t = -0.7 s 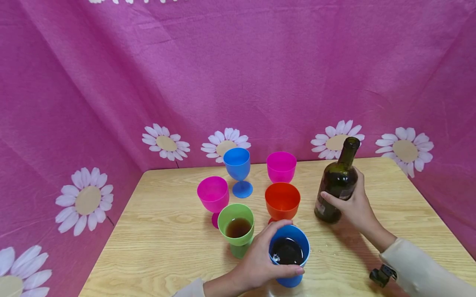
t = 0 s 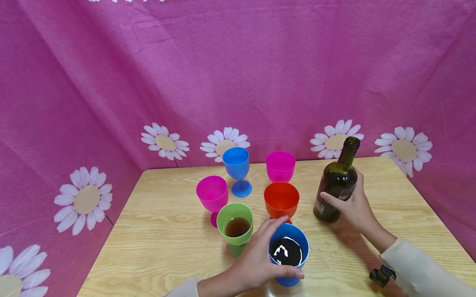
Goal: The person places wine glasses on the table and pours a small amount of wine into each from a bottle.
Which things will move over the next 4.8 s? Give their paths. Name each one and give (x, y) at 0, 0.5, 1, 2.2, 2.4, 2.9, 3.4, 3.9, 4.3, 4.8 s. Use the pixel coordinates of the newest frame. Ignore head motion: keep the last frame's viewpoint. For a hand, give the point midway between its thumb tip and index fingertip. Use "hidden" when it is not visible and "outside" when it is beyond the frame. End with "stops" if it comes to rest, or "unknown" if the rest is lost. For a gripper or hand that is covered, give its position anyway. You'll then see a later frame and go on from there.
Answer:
dark green glass wine bottle: (335, 186) (335, 186) (336, 186) (333, 186) (330, 186) (332, 184) (340, 188) (345, 187) (348, 185) (350, 182)
left hand: (297, 235) (294, 219) (282, 189) (285, 194) stops
right hand: (334, 176) (334, 176) (334, 176) (329, 177) (326, 179) (329, 181) (330, 187) (333, 187) (335, 184) (337, 182)

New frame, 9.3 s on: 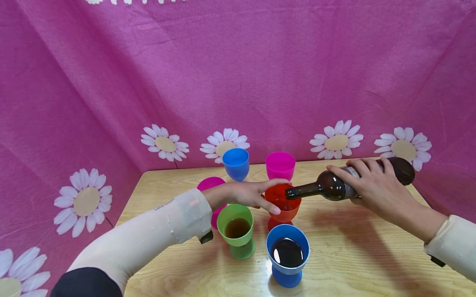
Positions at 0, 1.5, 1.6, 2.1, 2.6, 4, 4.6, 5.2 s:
dark green glass wine bottle: hidden (353, 182) (352, 182) (352, 182) (352, 184) (334, 187) (326, 184) (327, 185)

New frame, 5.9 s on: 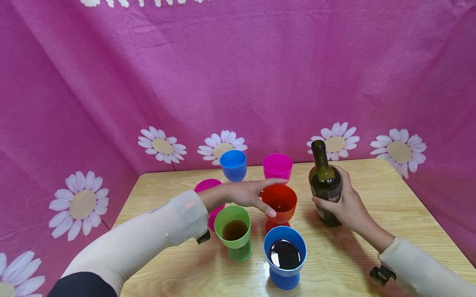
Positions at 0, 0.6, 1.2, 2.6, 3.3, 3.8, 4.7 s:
dark green glass wine bottle: (326, 186) (325, 187) (323, 186) (326, 179) (339, 174) (345, 169) (348, 165)
left hand: (283, 194) (273, 159) (278, 163) stops
right hand: (321, 180) (320, 181) (319, 181) (319, 175) (327, 171) (330, 166) (332, 164)

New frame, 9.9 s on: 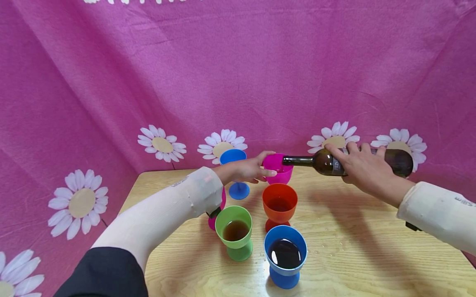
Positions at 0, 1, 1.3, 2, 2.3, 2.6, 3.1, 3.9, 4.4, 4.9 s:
dark green glass wine bottle: (350, 163) (351, 162) (351, 162) (350, 162) (350, 162) (350, 162) (350, 163) (343, 169) (327, 171) (326, 178)
right hand: (332, 164) (333, 163) (333, 163) (332, 163) (331, 163) (332, 163) (332, 163) (327, 167) (324, 170) (319, 171)

